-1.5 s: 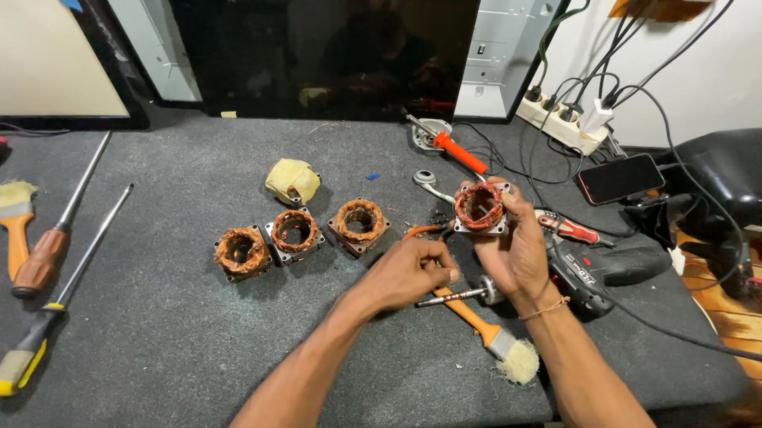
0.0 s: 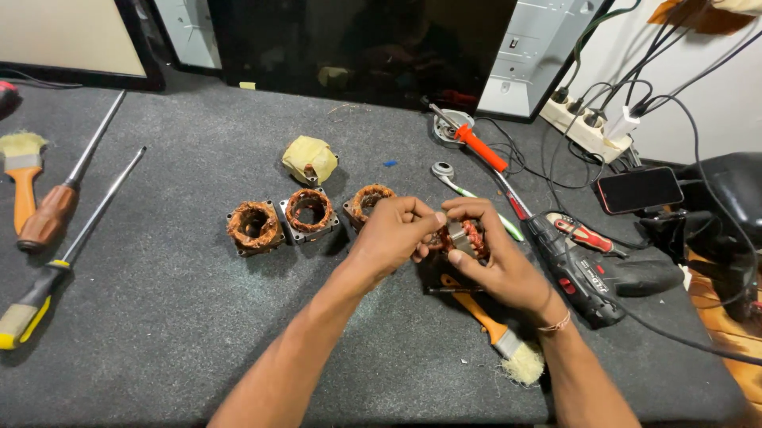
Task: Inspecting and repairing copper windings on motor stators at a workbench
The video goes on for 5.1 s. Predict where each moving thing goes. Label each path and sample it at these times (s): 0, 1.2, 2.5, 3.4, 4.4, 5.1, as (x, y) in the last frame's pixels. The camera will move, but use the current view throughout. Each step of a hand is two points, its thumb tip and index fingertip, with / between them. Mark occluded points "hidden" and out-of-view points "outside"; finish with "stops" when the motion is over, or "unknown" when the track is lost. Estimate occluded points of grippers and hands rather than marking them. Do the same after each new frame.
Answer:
stator with reddish copper windings: (460, 239) (485, 216) (492, 211) (481, 214) (490, 211) (491, 212)
left hand: (439, 220)/(439, 224) (476, 248)/(482, 252) (484, 238)/(494, 239) (491, 268)/(500, 267) (507, 283)/(513, 284) (492, 288)/(493, 289)
right hand: (449, 255)/(450, 215) (505, 199)/(489, 190) (482, 212)/(495, 187) (506, 204)/(493, 188) (503, 202)/(504, 186) (513, 199)/(508, 189)

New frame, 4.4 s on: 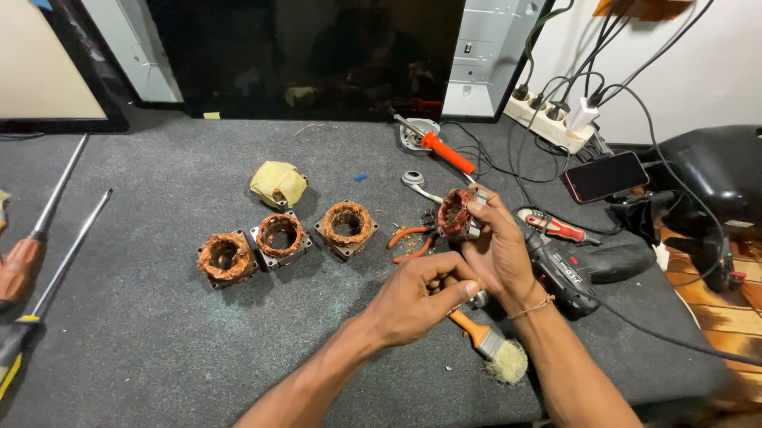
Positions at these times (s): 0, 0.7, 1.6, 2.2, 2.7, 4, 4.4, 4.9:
stator with reddish copper windings: (460, 215) (461, 215) (466, 207) (465, 205) (457, 211) (488, 193) (490, 191) (450, 209)
left hand: (475, 286)/(481, 287) (464, 292)/(467, 293) (386, 198)/(396, 201) (469, 281)/(474, 280) (462, 265)/(466, 271) (464, 360)/(465, 362) outside (421, 369)/(430, 377)
right hand: (471, 205)/(471, 189) (480, 201)/(475, 192) (442, 217)/(456, 185) (444, 213)/(459, 179) (444, 224)/(447, 192) (509, 181)/(480, 175) (511, 181)/(491, 173) (432, 228)/(441, 174)

